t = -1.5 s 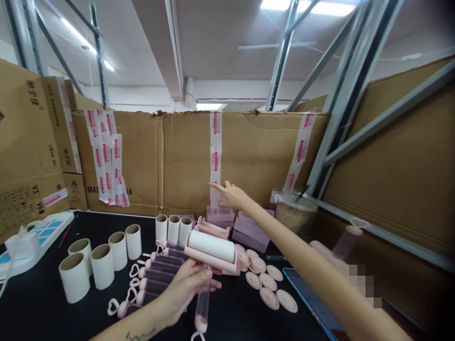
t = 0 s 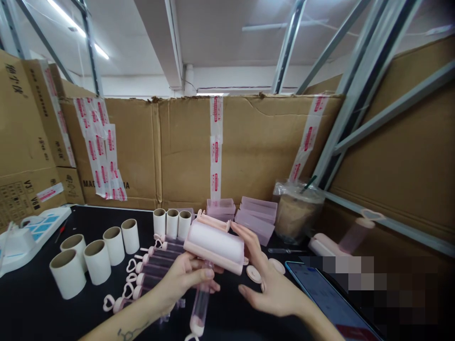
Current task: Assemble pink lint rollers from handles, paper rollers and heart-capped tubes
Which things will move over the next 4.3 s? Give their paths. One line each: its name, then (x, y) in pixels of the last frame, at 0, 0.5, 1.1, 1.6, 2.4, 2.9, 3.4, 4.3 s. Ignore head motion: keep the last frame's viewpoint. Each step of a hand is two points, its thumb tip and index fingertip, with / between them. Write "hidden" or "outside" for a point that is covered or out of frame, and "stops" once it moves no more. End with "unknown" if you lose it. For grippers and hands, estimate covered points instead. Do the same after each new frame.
pink lint roller with heart-capped handle: (212, 259) (222, 250) (219, 242) (222, 244) (219, 226) (170, 193) (167, 197) (161, 204)
translucent purple roller cover: (216, 242) (222, 234) (218, 259) (220, 262) (217, 240) (166, 201) (162, 204) (152, 210)
purple tube handle with heart cap: (145, 294) (145, 294) (145, 294) (145, 294) (145, 294) (145, 294) (145, 294) (163, 295)
left hand: (217, 272)/(218, 261) (189, 237)/(203, 267) (205, 259)/(203, 235) (207, 263)/(205, 239) (198, 248)/(186, 219) (206, 270)/(208, 248) (207, 269)/(210, 251) (195, 288)/(193, 278)
right hand: (237, 277)/(229, 230) (231, 257)/(231, 234) (242, 240)/(229, 231) (241, 241)/(228, 239) (230, 247)/(225, 224) (176, 195)/(175, 192) unknown

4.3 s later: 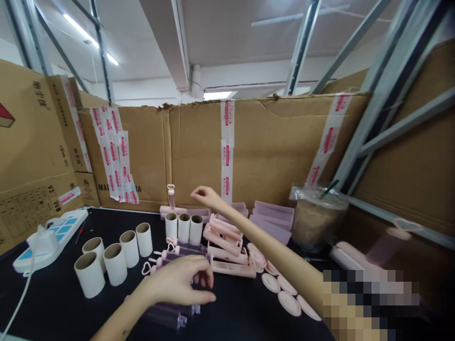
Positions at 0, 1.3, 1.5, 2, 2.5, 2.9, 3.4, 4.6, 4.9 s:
purple tube handle with heart cap: (178, 302) (197, 262) (198, 261) (198, 267) (199, 274) (199, 281) (210, 280) (211, 330) (211, 330)
pink roller frame: (232, 269) (239, 243) (230, 255) (229, 261) (233, 267) (227, 271) (230, 261) (242, 319) (242, 319)
left hand: (211, 297)/(209, 287) (205, 267)/(210, 256) (206, 262)/(211, 251) (210, 270)/(214, 257) (214, 275)/(216, 278) (216, 276)/(213, 289) (219, 289)/(215, 275) (184, 229)/(185, 214) (176, 228)/(177, 220)
right hand: (191, 197)/(190, 197) (241, 252)/(235, 231) (234, 258)/(220, 241) (225, 273)/(223, 258) (228, 284)/(224, 265) (226, 288)/(223, 274) (234, 278)/(227, 266) (275, 264)/(273, 262) (275, 266)/(276, 269)

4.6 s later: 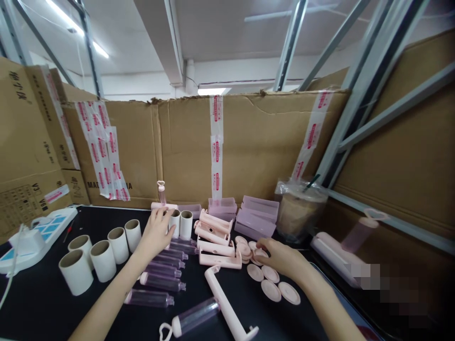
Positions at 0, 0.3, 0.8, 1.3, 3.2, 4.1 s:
white paper roll: (162, 223) (161, 223) (155, 216) (202, 235) (201, 245) (201, 235)
pink round end cap: (260, 253) (257, 252) (254, 231) (227, 232) (178, 241) (179, 238)
pink round end cap: hidden hidden hidden hidden (239, 244) (224, 234)
left hand: (173, 222)/(174, 208) (166, 222)/(167, 214) (161, 216)/(157, 203) (185, 237)/(185, 231) (183, 235)/(187, 230) (183, 232)/(187, 229)
right hand: (258, 253)/(257, 251) (259, 254)/(260, 258) (253, 236)/(247, 229) (233, 237)/(236, 242) (249, 251)/(237, 245) (225, 242)/(224, 233)

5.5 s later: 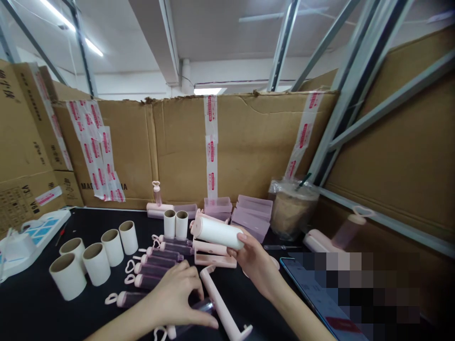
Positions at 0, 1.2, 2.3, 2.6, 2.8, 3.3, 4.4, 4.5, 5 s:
purple tube handle with heart cap: (195, 314) (194, 304) (191, 314) (185, 310) (185, 309) (193, 309) (192, 308) (191, 308) (186, 288)
pink roller frame: (220, 305) (209, 266) (201, 278) (196, 274) (197, 274) (201, 277) (198, 277) (197, 275) (199, 253)
white paper roll: (219, 233) (212, 244) (197, 253) (195, 250) (195, 250) (196, 253) (195, 256) (193, 254) (201, 237)
pink round end cap: (242, 240) (235, 244) (221, 252) (219, 249) (219, 251) (221, 253) (220, 258) (218, 256) (224, 243)
pink round end cap: (196, 226) (188, 243) (173, 254) (170, 250) (170, 251) (172, 255) (168, 255) (168, 253) (177, 230)
left hand: (215, 330)/(204, 297) (213, 295)/(205, 260) (193, 251)/(189, 243) (186, 246)/(183, 237) (188, 246)/(184, 237) (190, 252)/(185, 246) (188, 254)/(186, 246) (188, 254)/(186, 245) (205, 268)/(203, 269)
right hand: (237, 232)/(229, 228) (227, 238)/(223, 237) (213, 248)/(210, 245) (211, 261)/(210, 239) (214, 264)/(207, 238) (219, 264)/(205, 240) (217, 271)/(209, 245) (216, 269)/(209, 241) (216, 250)/(216, 233)

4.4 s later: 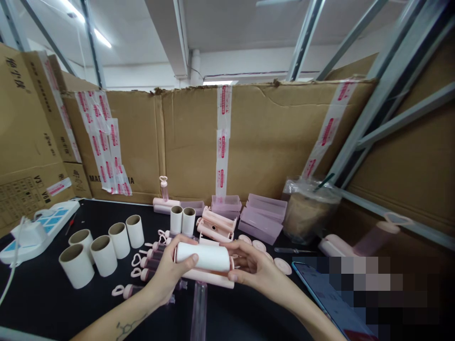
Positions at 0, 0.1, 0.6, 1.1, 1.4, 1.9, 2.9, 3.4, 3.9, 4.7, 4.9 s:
purple tube handle with heart cap: (200, 311) (199, 310) (194, 289) (191, 289) (190, 288) (190, 290) (191, 292) (190, 289) (190, 287) (215, 230) (219, 206)
pink roller frame: (205, 278) (204, 275) (207, 253) (208, 256) (205, 250) (206, 250) (212, 259) (211, 257) (213, 259) (221, 267) (223, 237)
white paper roll: (203, 257) (201, 254) (210, 236) (213, 243) (208, 236) (210, 237) (218, 245) (217, 246) (221, 246) (233, 283) (225, 253)
pink round end cap: (230, 260) (228, 258) (235, 245) (239, 256) (233, 247) (236, 249) (243, 261) hidden hidden hidden hidden
pink round end cap: (176, 253) (175, 251) (185, 228) (188, 229) (184, 226) (186, 226) (194, 230) hidden hidden hidden hidden
translucent purple roller cover: (267, 203) (267, 203) (267, 203) (267, 203) (267, 203) (267, 203) (240, 224) (231, 235) (223, 245) (238, 288) (227, 258)
left hand: (197, 254)/(194, 245) (196, 253)/(193, 244) (213, 270)/(211, 270) (212, 273)/(211, 269) (206, 259)/(206, 261) (206, 261)/(206, 260) (209, 265)/(212, 265) (209, 265)/(211, 267) (210, 267)/(212, 271) (176, 228)/(211, 251) (206, 280)/(203, 238)
right hand: (228, 274)/(219, 245) (227, 272)/(219, 242) (227, 251)/(227, 234) (235, 239)/(230, 251) (255, 224)/(251, 220) (263, 198)/(263, 190) (247, 233)/(260, 218) (234, 245)/(251, 237) (224, 257)/(231, 240) (247, 295)/(225, 236) (229, 262)/(233, 225)

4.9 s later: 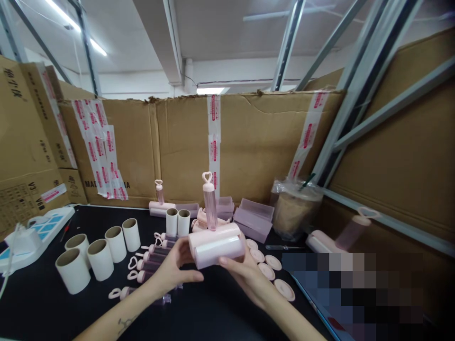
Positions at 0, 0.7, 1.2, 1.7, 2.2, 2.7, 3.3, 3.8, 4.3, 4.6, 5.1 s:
purple tube handle with heart cap: (210, 206) (215, 214) (210, 185) (147, 183) (150, 195) (154, 197) stops
pink roller frame: (215, 235) (210, 239) (198, 207) (147, 201) (152, 210) stops
white paper roll: (217, 249) (209, 251) (195, 218) (146, 207) (151, 217) stops
translucent purple roller cover: (218, 253) (208, 254) (194, 221) (146, 210) (151, 219) stops
purple tube handle with heart cap: (146, 278) (146, 278) (146, 278) (146, 278) (146, 278) (153, 281) (158, 284) (160, 280) (177, 255) (178, 252) (179, 252)
pink roller frame: (215, 260) (215, 260) (215, 260) (215, 260) (215, 260) (215, 260) (213, 261) (213, 252) (218, 252) (204, 251) (204, 252)
left hand: (200, 275)/(197, 237) (193, 248)/(194, 231) (184, 243)/(188, 252) (196, 281)/(187, 301) (192, 278)/(178, 297) (187, 260)/(176, 283) (167, 292)/(171, 280) (175, 291)/(178, 283) (188, 253)/(195, 249) (186, 253)/(187, 242) (191, 256)/(196, 242)
right hand: (220, 257)/(225, 224) (225, 254)/(219, 233) (207, 224)/(210, 212) (153, 198)/(153, 195) (156, 208)/(158, 205) (160, 200)/(162, 196) (216, 260)/(213, 258) (218, 260)/(217, 263) (217, 241)/(218, 228) (205, 249)/(203, 235) (203, 251)/(203, 235)

